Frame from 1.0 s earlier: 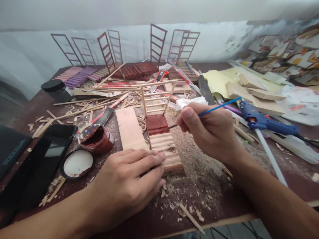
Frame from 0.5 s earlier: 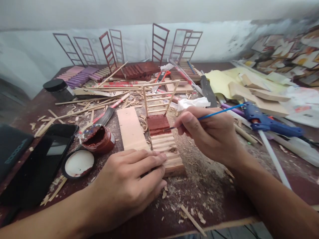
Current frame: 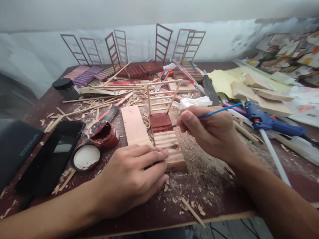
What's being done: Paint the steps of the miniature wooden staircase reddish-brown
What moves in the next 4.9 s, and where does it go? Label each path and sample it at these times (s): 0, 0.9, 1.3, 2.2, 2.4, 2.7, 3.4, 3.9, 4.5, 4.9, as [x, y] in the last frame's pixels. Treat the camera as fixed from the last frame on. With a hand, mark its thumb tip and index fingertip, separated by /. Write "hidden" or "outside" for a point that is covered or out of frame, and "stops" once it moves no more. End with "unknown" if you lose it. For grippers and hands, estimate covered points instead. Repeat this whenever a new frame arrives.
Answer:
thin blue paintbrush: [201, 117] [198, 116] [202, 110] [227, 105] [226, 91] [138, 91] [103, 117] [160, 74] [205, 92] [194, 97]
left hand: [166, 174]/[170, 167] [166, 174]/[169, 168] [165, 175]/[168, 168] [167, 176]/[167, 167] [167, 176]/[167, 167] [167, 176]/[164, 166] [165, 176]/[165, 167] [168, 179]/[161, 169] [166, 176]/[167, 166] [166, 174]/[170, 162]
right hand: [180, 116]/[182, 131] [175, 118]/[177, 130] [182, 109]/[182, 124] [202, 98]/[197, 112] [194, 94]/[189, 98] [115, 103]/[114, 104] [91, 123]/[103, 128] [146, 66]/[141, 87] [197, 85]/[192, 102] [182, 98]/[179, 111]

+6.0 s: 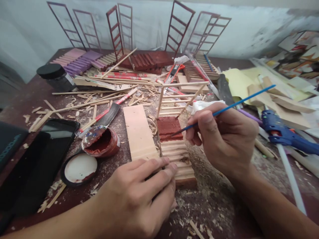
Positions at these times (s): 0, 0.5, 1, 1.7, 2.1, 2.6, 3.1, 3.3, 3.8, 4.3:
thin blue paintbrush: [217, 114] [217, 114] [217, 114] [228, 111] [228, 110] [233, 109] [237, 107] [232, 107] [234, 106] [230, 107]
right hand: [199, 112]/[190, 124] [197, 115]/[190, 128] [194, 119]/[192, 132] [202, 115]/[196, 127] [202, 114]/[197, 127] [209, 112]/[202, 128] [210, 110]/[205, 126] [207, 111]/[205, 127] [209, 110]/[206, 125] [211, 106]/[211, 126]

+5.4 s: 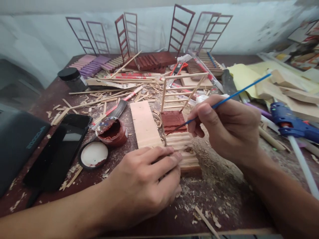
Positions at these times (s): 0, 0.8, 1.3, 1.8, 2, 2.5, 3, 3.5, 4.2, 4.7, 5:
thin blue paintbrush: [216, 106] [213, 109] [217, 106] [219, 105] [214, 107] [221, 105] [213, 109] [237, 98] [216, 102] [215, 104] [216, 105]
right hand: [198, 109]/[193, 126] [191, 117]/[188, 125] [197, 113]/[192, 125] [199, 110]/[194, 123] [195, 113]/[192, 126] [200, 111]/[195, 122] [192, 114]/[192, 126] [220, 94]/[207, 108] [201, 100]/[200, 113] [200, 103]/[197, 119] [200, 104]/[198, 121]

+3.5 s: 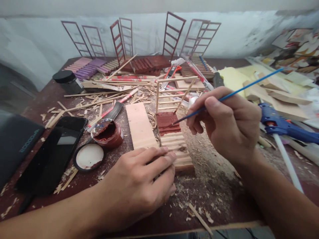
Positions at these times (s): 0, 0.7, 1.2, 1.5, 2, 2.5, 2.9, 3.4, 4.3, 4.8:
thin blue paintbrush: [222, 100] [205, 103] [204, 105] [205, 106] [208, 105] [212, 104] [220, 101] [218, 103] [210, 109] [211, 107]
right hand: [207, 96]/[197, 109] [192, 102]/[191, 113] [191, 104]/[189, 119] [191, 105]/[189, 121] [193, 106]/[192, 121] [195, 105]/[195, 120] [205, 100]/[202, 117] [199, 105]/[196, 120] [193, 110]/[189, 124] [195, 108]/[193, 122]

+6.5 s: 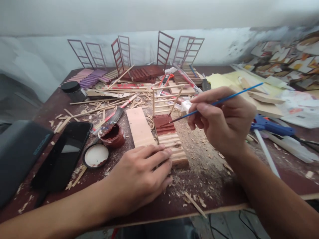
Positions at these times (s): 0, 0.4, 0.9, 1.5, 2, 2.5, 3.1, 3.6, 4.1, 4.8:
thin blue paintbrush: [210, 106] [172, 106] [111, 115] [263, 44] [212, 101] [206, 104] [205, 107] [211, 107] [207, 108] [201, 112]
right hand: [196, 102]/[195, 102] [161, 109]/[165, 107] [108, 119]/[108, 121] [226, 56]/[222, 57] [201, 99]/[194, 105] [192, 102]/[186, 108] [191, 105]/[182, 113] [198, 105]/[188, 113] [194, 108]/[185, 113] [188, 112]/[179, 114]

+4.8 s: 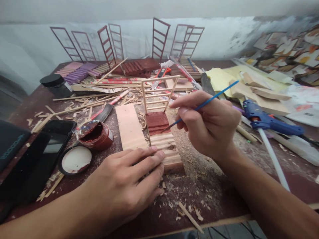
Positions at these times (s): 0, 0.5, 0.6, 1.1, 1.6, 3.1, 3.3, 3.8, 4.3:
thin blue paintbrush: [199, 108] [205, 106] [202, 107] [197, 108] [200, 105] [208, 103] [207, 102] [211, 101] [202, 106]
right hand: [183, 107]/[172, 110] [186, 105]/[174, 108] [184, 106]/[173, 110] [181, 107]/[173, 114] [185, 105]/[176, 113] [194, 101]/[183, 111] [194, 101]/[183, 109] [196, 100]/[184, 108] [185, 106]/[175, 114]

